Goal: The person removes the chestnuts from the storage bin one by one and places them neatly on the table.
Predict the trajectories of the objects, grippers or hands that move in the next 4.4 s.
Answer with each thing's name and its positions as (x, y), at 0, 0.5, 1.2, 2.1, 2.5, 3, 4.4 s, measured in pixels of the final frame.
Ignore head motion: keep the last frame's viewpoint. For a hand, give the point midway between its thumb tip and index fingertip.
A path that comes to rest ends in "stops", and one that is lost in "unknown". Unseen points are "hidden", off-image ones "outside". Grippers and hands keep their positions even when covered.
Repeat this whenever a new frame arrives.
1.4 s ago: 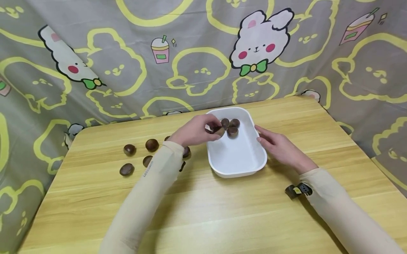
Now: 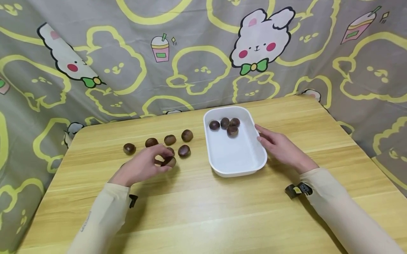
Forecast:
brown chestnut: (170, 162) (166, 169) stops
left hand: (172, 166) (167, 172) (171, 174) (176, 155) (195, 133) (219, 122) (233, 133)

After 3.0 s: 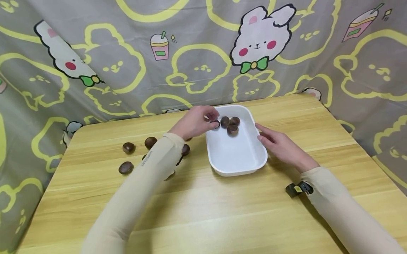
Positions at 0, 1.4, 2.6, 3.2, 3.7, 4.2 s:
brown chestnut: (233, 130) (234, 132) (229, 126) (205, 130) (182, 140) (163, 157)
left hand: (219, 121) (233, 132) (231, 129) (208, 132) (184, 144) (164, 160)

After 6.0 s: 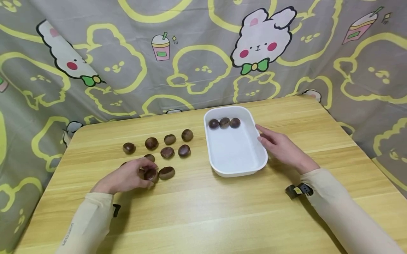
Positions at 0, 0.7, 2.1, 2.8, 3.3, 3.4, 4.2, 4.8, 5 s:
brown chestnut: (214, 123) (214, 123) hidden (219, 125) (220, 125) (221, 125) (220, 121) (221, 117) (214, 116)
left hand: (154, 179) (161, 153) (218, 122) (218, 124) (219, 127) (219, 128) (224, 124) (224, 118) (217, 116)

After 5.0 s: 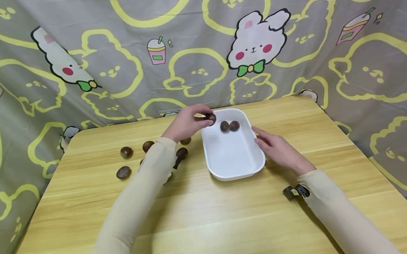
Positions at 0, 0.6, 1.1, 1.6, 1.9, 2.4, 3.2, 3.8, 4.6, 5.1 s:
brown chestnut: (211, 119) (187, 138) (158, 160) (132, 177) (126, 182) (123, 190) stops
left hand: (214, 119) (190, 137) (159, 159) (133, 176) (128, 182) (125, 189) (124, 185) (143, 144) (215, 115) (228, 122)

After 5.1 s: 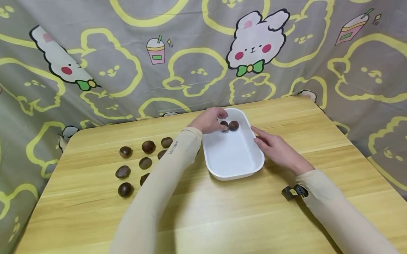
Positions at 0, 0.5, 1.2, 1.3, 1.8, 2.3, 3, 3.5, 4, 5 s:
brown chestnut: (224, 126) (223, 125) (224, 127) (224, 127) (225, 127) (225, 126) (227, 120) (207, 117) (189, 140) (180, 169)
left hand: (227, 122) (226, 126) (225, 128) (226, 128) (227, 127) (227, 127) (229, 120) (211, 118) (191, 140) (183, 170)

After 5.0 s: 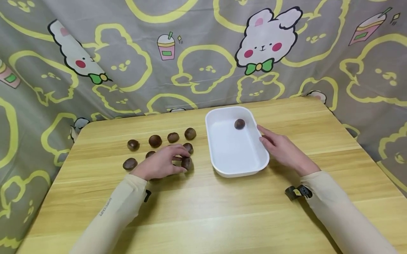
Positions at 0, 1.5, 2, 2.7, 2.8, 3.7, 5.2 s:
left hand: (189, 165) (189, 157) (208, 133) (240, 119) (241, 119) (238, 125) (238, 128)

